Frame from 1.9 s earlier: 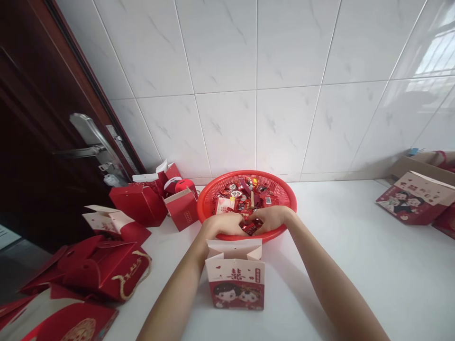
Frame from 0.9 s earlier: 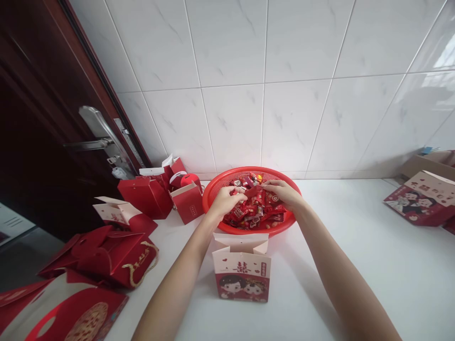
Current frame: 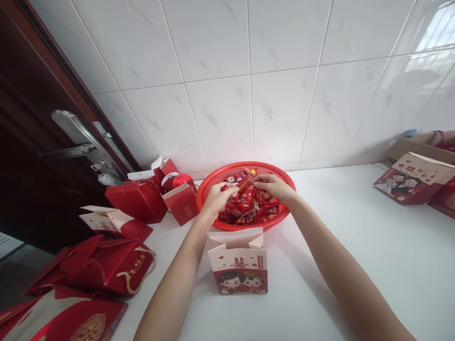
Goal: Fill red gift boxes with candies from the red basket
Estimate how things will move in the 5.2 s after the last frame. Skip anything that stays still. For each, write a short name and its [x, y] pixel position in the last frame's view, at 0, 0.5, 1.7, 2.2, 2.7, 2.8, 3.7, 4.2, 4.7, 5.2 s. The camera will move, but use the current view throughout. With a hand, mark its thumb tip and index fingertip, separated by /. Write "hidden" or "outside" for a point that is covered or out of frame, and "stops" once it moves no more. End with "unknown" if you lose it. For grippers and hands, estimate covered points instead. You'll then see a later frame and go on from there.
bunch of red wrapped candies: [243, 185] [239, 181] [239, 183] [237, 182] [237, 183] [237, 183] [235, 184] stops
left hand: [240, 189]/[235, 190] [237, 184]/[233, 185] [241, 185]/[234, 187] [235, 181]/[231, 182] [237, 180]/[232, 187] [236, 180]/[232, 188] [231, 171]/[231, 181] [234, 184]/[224, 186] [234, 187]/[228, 183] [239, 183]/[234, 180]
right hand: [251, 184]/[251, 186] [254, 181]/[251, 182] [246, 193]/[250, 188] [247, 188]/[252, 185] [252, 175]/[257, 175] [252, 175]/[257, 175] [244, 187]/[238, 185] [250, 178]/[250, 169] [247, 184]/[247, 176] [249, 178]/[254, 176]

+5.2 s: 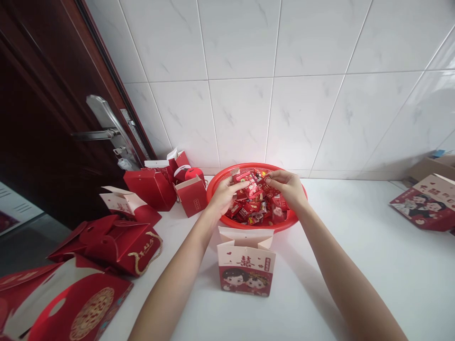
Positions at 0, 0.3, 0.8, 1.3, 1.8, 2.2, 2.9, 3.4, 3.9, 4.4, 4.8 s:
left hand: [253, 183]/[248, 179] [249, 180]/[246, 180] [249, 177]/[248, 178] [246, 175]/[248, 179] [260, 198]/[251, 180] [262, 198]/[252, 183] [260, 196]/[254, 182] [250, 189]/[241, 186] [252, 190]/[243, 186] [256, 194]/[247, 183] [257, 193]/[248, 183]
right hand: [264, 179]/[267, 178] [268, 173]/[273, 176] [262, 174]/[267, 178] [261, 175]/[264, 179] [260, 178]/[263, 181] [258, 179]/[263, 181] [260, 175]/[264, 180] [264, 207]/[276, 207] [269, 190]/[267, 188] [272, 175]/[278, 173] [265, 174]/[265, 174]

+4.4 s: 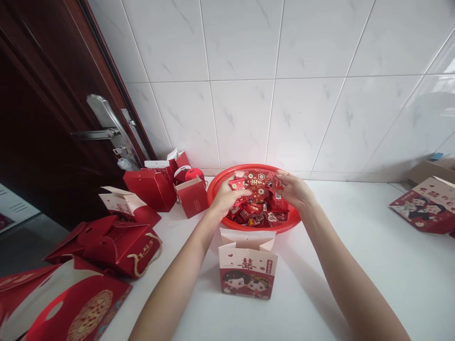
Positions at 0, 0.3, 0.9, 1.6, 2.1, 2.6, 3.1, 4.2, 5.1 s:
bunch of red wrapped candies: [247, 187] [250, 187] [249, 186] [242, 217] [245, 219] [241, 222] [231, 228] [230, 225] [227, 227]
left hand: [257, 195]/[248, 184] [258, 195]/[249, 184] [260, 191]/[249, 185] [240, 230]/[238, 222] [242, 231]/[238, 229] [239, 234]/[238, 226] [232, 248]/[241, 222] [234, 246]/[241, 221] [233, 248]/[239, 225]
right hand: [274, 176]/[279, 174] [266, 175]/[266, 176] [258, 180]/[265, 181] [260, 216]/[267, 211] [267, 217]/[263, 222] [265, 223]/[264, 228] [255, 229]/[248, 236] [255, 221]/[254, 222] [239, 233]/[238, 237]

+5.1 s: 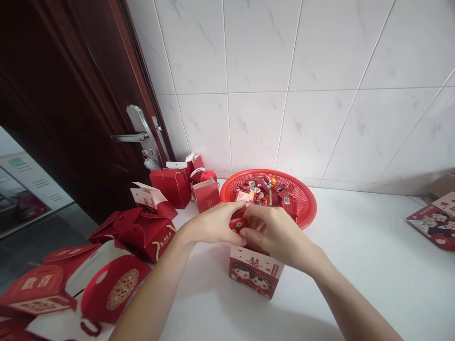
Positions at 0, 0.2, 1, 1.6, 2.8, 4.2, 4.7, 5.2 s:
red and cream gift box with cartoon couple: [255, 267] [255, 267] [255, 267] [255, 267] [255, 267] [272, 273] [275, 297] [280, 311]
left hand: [244, 242]/[249, 223] [246, 243]/[250, 220] [248, 244]/[248, 223] [244, 246]/[250, 228] [244, 248]/[251, 230] [258, 244]/[253, 219] [261, 254]/[262, 240] [262, 256]/[260, 249]
right hand: [249, 229]/[249, 232] [259, 222]/[264, 228] [274, 238]/[292, 245] [254, 217]/[251, 220] [276, 232]/[287, 242] [288, 256]/[284, 248] [294, 259]/[295, 267] [295, 259]/[292, 249]

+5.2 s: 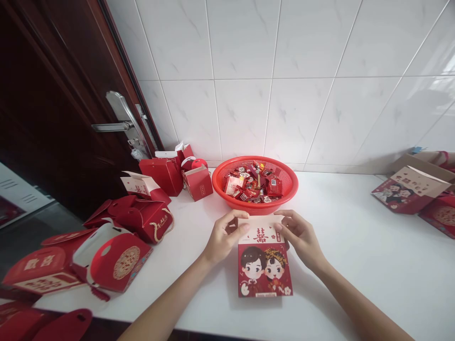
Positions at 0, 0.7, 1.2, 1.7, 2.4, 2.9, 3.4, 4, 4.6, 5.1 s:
red and cream gift box with cartoon couple: [263, 256] [264, 255] [262, 250] [263, 251] [358, 193] [387, 189] stops
red gift box with rounded flaps and gold emblem: [115, 258] [115, 258] [115, 258] [115, 258] [115, 258] [115, 258] [115, 258] [115, 258] [175, 250] [230, 243]
left hand: [250, 224]/[248, 221] [247, 221]/[248, 216] [246, 217]/[245, 223] [245, 220]/[245, 227] [256, 232]/[255, 233] [256, 239]/[257, 243] [256, 242]/[259, 248] [209, 208]/[214, 207] unknown
right hand: [276, 222]/[275, 218] [277, 221]/[277, 228] [282, 220]/[280, 228] [281, 222]/[282, 234] [387, 185]/[389, 196] [405, 179]/[398, 188] unknown

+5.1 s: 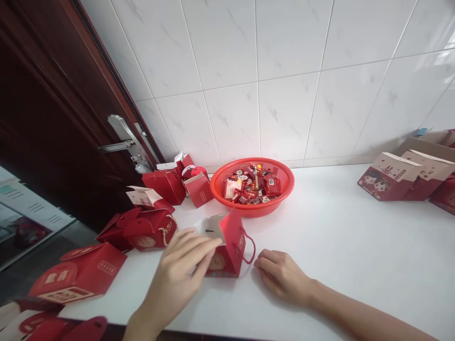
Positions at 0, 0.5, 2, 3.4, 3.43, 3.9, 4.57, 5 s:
red gift box with rounded flaps and gold emblem: [223, 246] [245, 238] [249, 239] [252, 239] [252, 239] [250, 243] stops
left hand: [207, 250]/[220, 248] [245, 241]/[252, 233] [243, 228]/[248, 214] [234, 214]/[242, 220] [234, 214]/[243, 221] [229, 214]/[242, 223] [247, 188]/[250, 189] [253, 200]/[250, 198]
right hand: [262, 267]/[258, 276] [264, 264]/[259, 273] [265, 255]/[268, 211] [271, 234]/[262, 223] [271, 234]/[262, 223] [277, 226]/[276, 234] [283, 241]/[296, 248] [284, 239]/[294, 244]

